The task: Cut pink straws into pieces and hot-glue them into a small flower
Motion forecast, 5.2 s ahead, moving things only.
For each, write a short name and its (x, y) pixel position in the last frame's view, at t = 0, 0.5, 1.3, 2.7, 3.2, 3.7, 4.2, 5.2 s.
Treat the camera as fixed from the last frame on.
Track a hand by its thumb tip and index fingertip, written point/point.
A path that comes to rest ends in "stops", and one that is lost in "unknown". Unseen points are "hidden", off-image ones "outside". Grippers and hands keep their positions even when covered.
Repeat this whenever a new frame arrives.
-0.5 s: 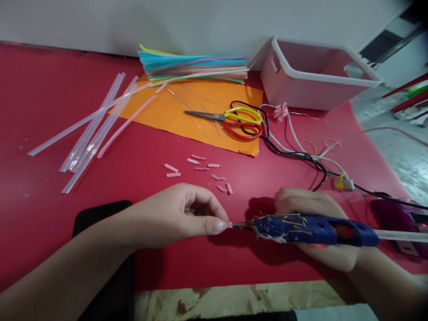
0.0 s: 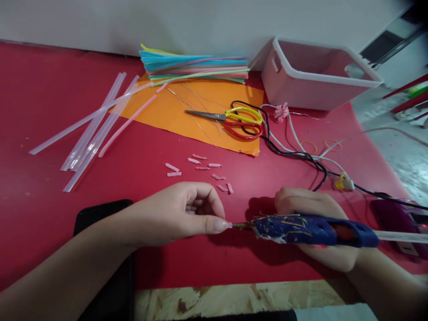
blue hot glue gun: (308, 230) (310, 229) (311, 228) (316, 224) (315, 225) (313, 227) (310, 229) (318, 225)
left hand: (236, 236)/(219, 221) (235, 228)/(219, 220) (236, 234)/(217, 219) (232, 225)/(217, 217) (235, 227)/(218, 218) (235, 230)/(218, 219) (237, 235)/(218, 220) (232, 231)/(219, 216)
right hand: (287, 236)/(284, 235) (287, 234)/(286, 233) (287, 231)/(286, 231) (288, 229)/(284, 226) (288, 231)/(283, 227) (287, 231)/(283, 231) (286, 233)/(281, 232) (291, 229)/(284, 225)

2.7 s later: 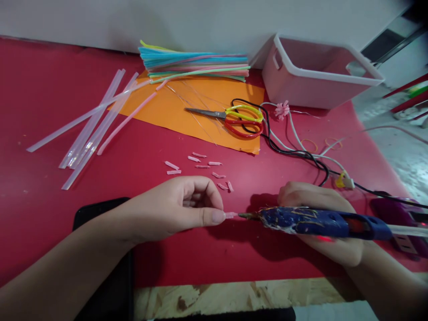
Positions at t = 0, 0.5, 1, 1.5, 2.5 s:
left hand: (233, 223)/(217, 215) (235, 225)/(218, 215) (235, 228)/(219, 217) (237, 233)/(218, 218) (233, 229)/(219, 214)

